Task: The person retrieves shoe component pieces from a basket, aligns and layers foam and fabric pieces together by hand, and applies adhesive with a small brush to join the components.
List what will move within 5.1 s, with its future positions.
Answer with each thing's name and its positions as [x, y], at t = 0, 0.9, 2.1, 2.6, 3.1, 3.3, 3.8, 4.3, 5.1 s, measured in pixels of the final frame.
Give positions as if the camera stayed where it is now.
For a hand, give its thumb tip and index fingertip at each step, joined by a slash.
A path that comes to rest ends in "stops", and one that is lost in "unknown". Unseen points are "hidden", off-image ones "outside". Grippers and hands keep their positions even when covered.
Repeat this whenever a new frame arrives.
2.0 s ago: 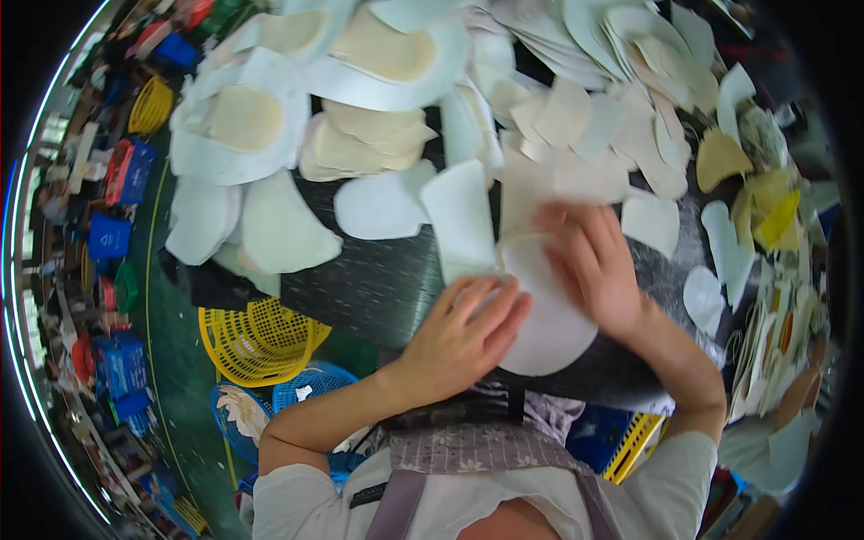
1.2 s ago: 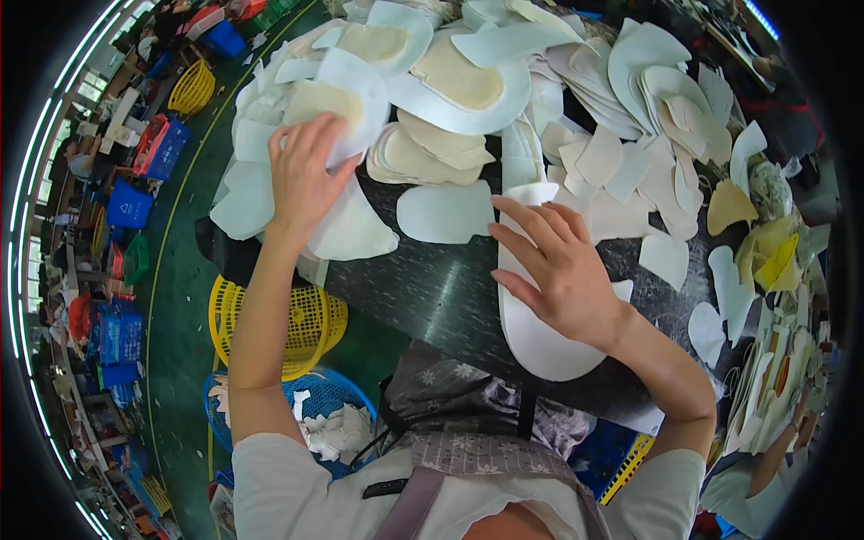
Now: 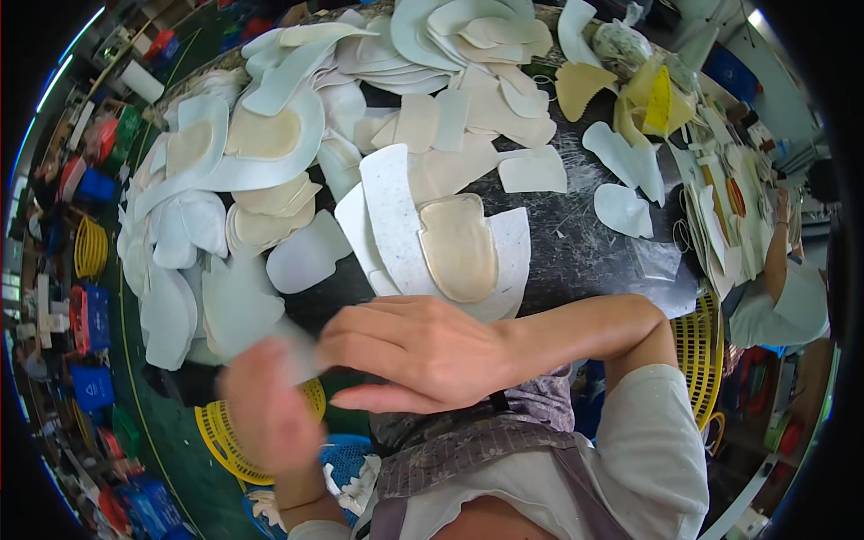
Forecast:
thin translucent toe-cap piece: [297, 351] [406, 220] [415, 187] [391, 200] [361, 230] [536, 261] [460, 294] [451, 295] [453, 300]
clear plastic backing film: hidden hidden hidden [429, 220] [635, 253] [613, 260] stops
left hand: [270, 383]/[251, 355] [389, 229]/[395, 209] [390, 211]/[399, 165] [329, 177]/[330, 166] [295, 216]/[284, 186] [505, 306]/[490, 216] [423, 310]/[407, 248] [415, 294]/[415, 240] [180, 359]/[169, 342]
right hand: [348, 396]/[338, 354] [425, 244]/[428, 229] [416, 203]/[418, 189] [451, 253]/[452, 252] [611, 265]/[613, 233] [510, 344]/[494, 255] [501, 272]/[493, 227] [492, 326]/[458, 305] [496, 335]/[474, 321]

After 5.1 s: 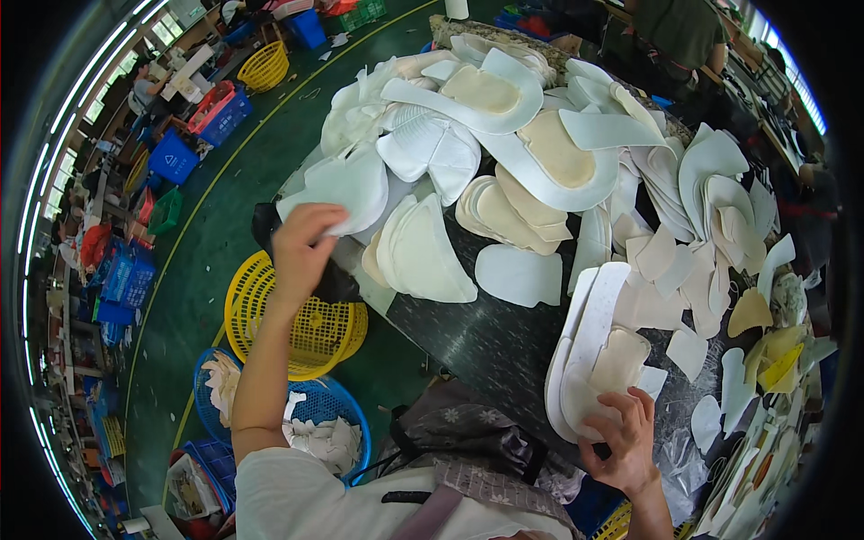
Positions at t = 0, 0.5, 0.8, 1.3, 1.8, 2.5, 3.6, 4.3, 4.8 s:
white winged vamp lining piece: [344, 189] [616, 356] [649, 424] [598, 403] [608, 436] [607, 394] [590, 380] [604, 387] [606, 390]
glossy white backing paper: hidden hidden hidden [614, 455] [690, 444] stops
left hand: [335, 237]/[342, 217] [560, 411]/[602, 394] [603, 446]/[653, 421] [582, 339]/[600, 337] [529, 528]/[565, 487] [575, 374]/[575, 363] [558, 342]/[564, 331] [585, 404]/[631, 384] [584, 411]/[627, 389]
right hand: [586, 443]/[589, 424] [561, 458]/[586, 429] [616, 449]/[625, 444] [649, 475]/[642, 487] [618, 486]/[599, 431] [644, 398]/[671, 366] [593, 414]/[597, 373] [650, 394]/[661, 378] [656, 385]/[666, 376]

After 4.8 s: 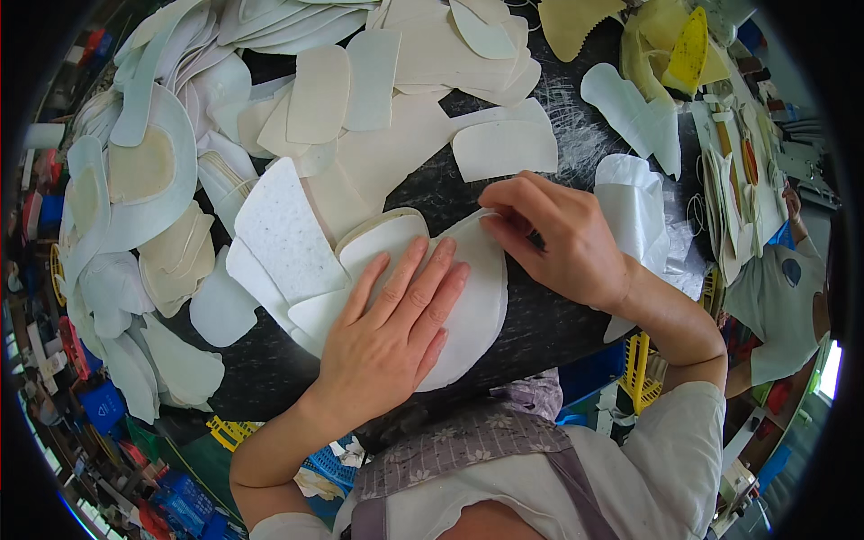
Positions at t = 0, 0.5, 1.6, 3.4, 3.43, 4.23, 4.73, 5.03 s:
white winged vamp lining piece: [425, 297] [396, 295] [403, 294] hidden hidden hidden hidden hidden
thin translucent toe-cap piece: [182, 364] [182, 364] [182, 364] hidden hidden [125, 478] [369, 397] [425, 359]
left hand: [430, 334]/[454, 269] [421, 339]/[450, 270] [437, 370]/[462, 276] [173, 346]/[167, 328] [168, 344]/[161, 327] [106, 439]/[100, 429] [336, 426]/[288, 305] [397, 368]/[353, 299]
right hand: [495, 223]/[493, 206] [501, 317]/[479, 303] [503, 335]/[493, 330] [252, 420]/[238, 406] [235, 421]/[224, 409] [201, 468]/[177, 459] [432, 375]/[449, 356] [464, 308]/[488, 275]

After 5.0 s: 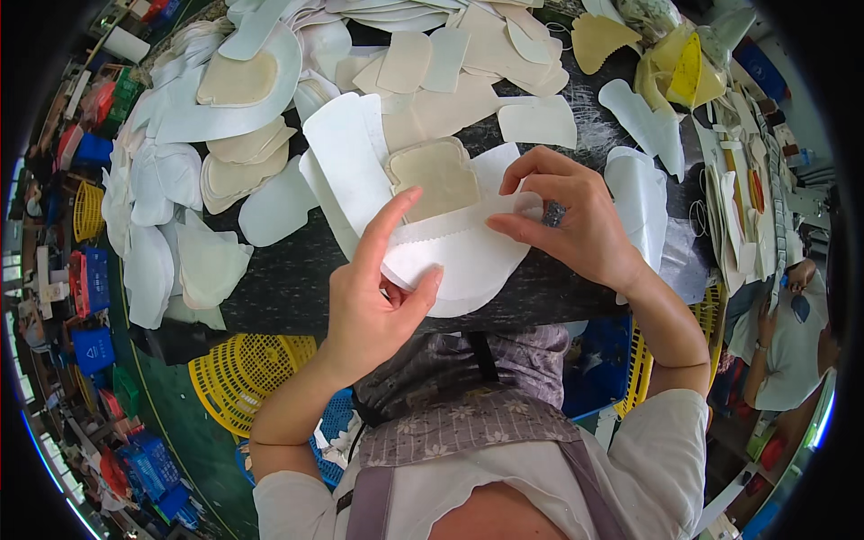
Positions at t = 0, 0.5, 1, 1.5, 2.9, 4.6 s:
thin translucent toe-cap piece: [459, 252] [437, 260] [418, 266] [418, 266] [418, 266] hidden
white winged vamp lining piece: [149, 277] [149, 277] [149, 277] [157, 266] [473, 231] [450, 226]
left hand: [428, 276]/[408, 195] [421, 258]/[431, 199] [170, 210]/[164, 194] [145, 308]/[137, 300] [453, 317]/[442, 251] [393, 227]/[380, 225]
right hand: [496, 221]/[517, 204] [491, 297]/[457, 269] [487, 302]/[467, 270] [478, 284]/[458, 253] [464, 280]/[490, 288] [506, 203]/[506, 146]

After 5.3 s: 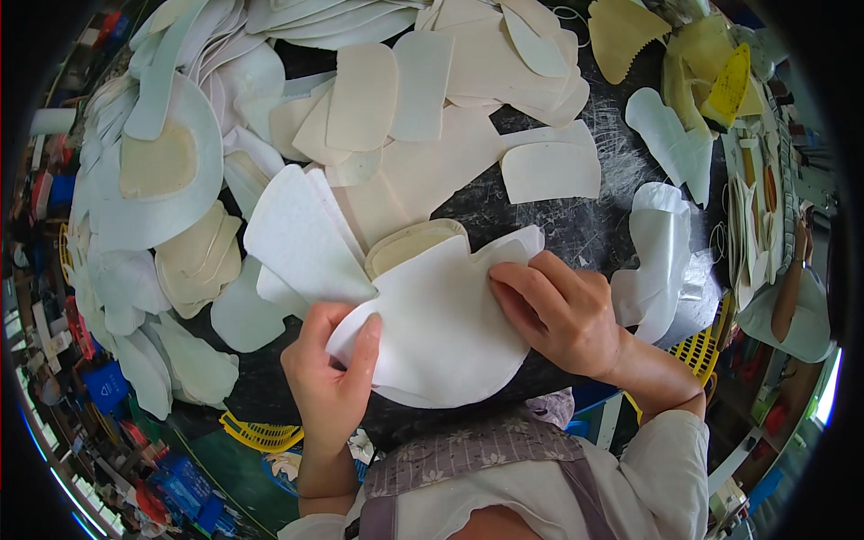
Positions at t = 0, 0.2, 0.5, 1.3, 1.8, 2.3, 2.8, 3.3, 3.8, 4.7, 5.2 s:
U-shaped white shoe upper with beige tongue: [158, 162] [158, 162] [158, 162] [158, 162] [114, 123] [441, 285] [426, 299] stops
white winged vamp lining piece: [439, 321] [448, 326] [430, 331] [421, 362] [422, 374] hidden hidden hidden hidden hidden hidden
thin translucent toe-cap piece: [197, 362] [197, 362] [197, 362] [197, 362] [197, 362] [201, 362] [189, 353] [250, 368] [476, 378] [317, 353] [416, 357]
left hand: [372, 319]/[357, 321] [376, 321]/[362, 320] [366, 316]/[344, 322] [399, 355]/[384, 321] [110, 265]/[62, 259] [197, 377]/[176, 369] [211, 366]/[196, 361] [142, 365]/[122, 330] [440, 445]/[437, 449] [172, 335]/[166, 313] [352, 389]/[369, 362]
right hand: [501, 290]/[500, 274] [552, 282]/[550, 265] [487, 366]/[453, 343] [448, 288]/[400, 235] [77, 110]/[91, 98] [503, 375]/[486, 359] [436, 422]/[401, 393] [363, 444]/[373, 425] [452, 472]/[480, 454] [695, 279]/[701, 271] [458, 386]/[469, 383]

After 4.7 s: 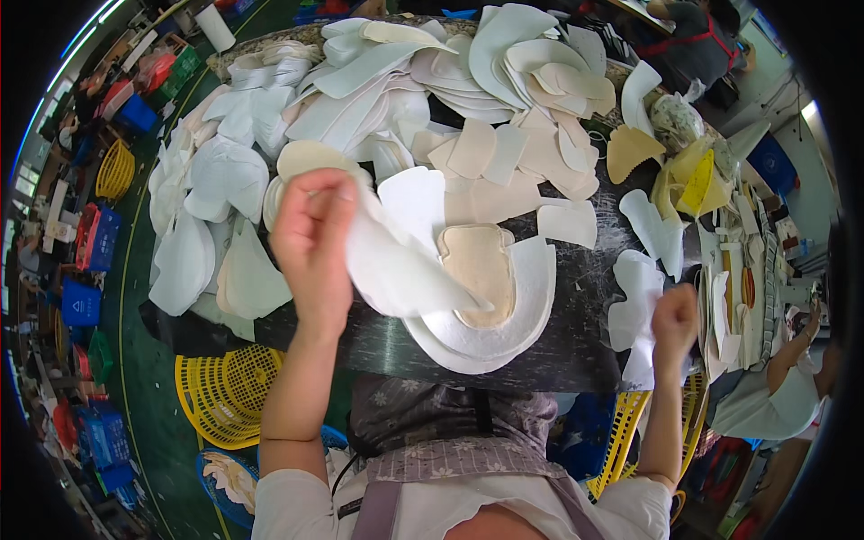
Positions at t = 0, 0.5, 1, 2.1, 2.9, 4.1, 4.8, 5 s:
thin translucent toe-cap piece: [398, 267] [463, 280] [463, 261] [459, 294] [505, 402] [480, 324] [507, 300] [507, 300]
white winged vamp lining piece: [182, 265] [182, 265] [182, 265] [182, 265] [182, 265] [182, 265] [175, 267] [129, 261]
left hand: [335, 191]/[332, 183] [448, 247]/[460, 240] [469, 285]/[462, 251] [450, 304]/[445, 250] [488, 437]/[498, 414] [436, 319]/[445, 268] [177, 299]/[173, 288] [122, 301]/[119, 292]
right hand: [655, 309]/[660, 303] [487, 310]/[499, 292] [498, 284]/[507, 266] [518, 294]/[529, 264] [528, 461]/[483, 415] [577, 377]/[572, 361] [543, 435]/[536, 425] [557, 448]/[550, 441]

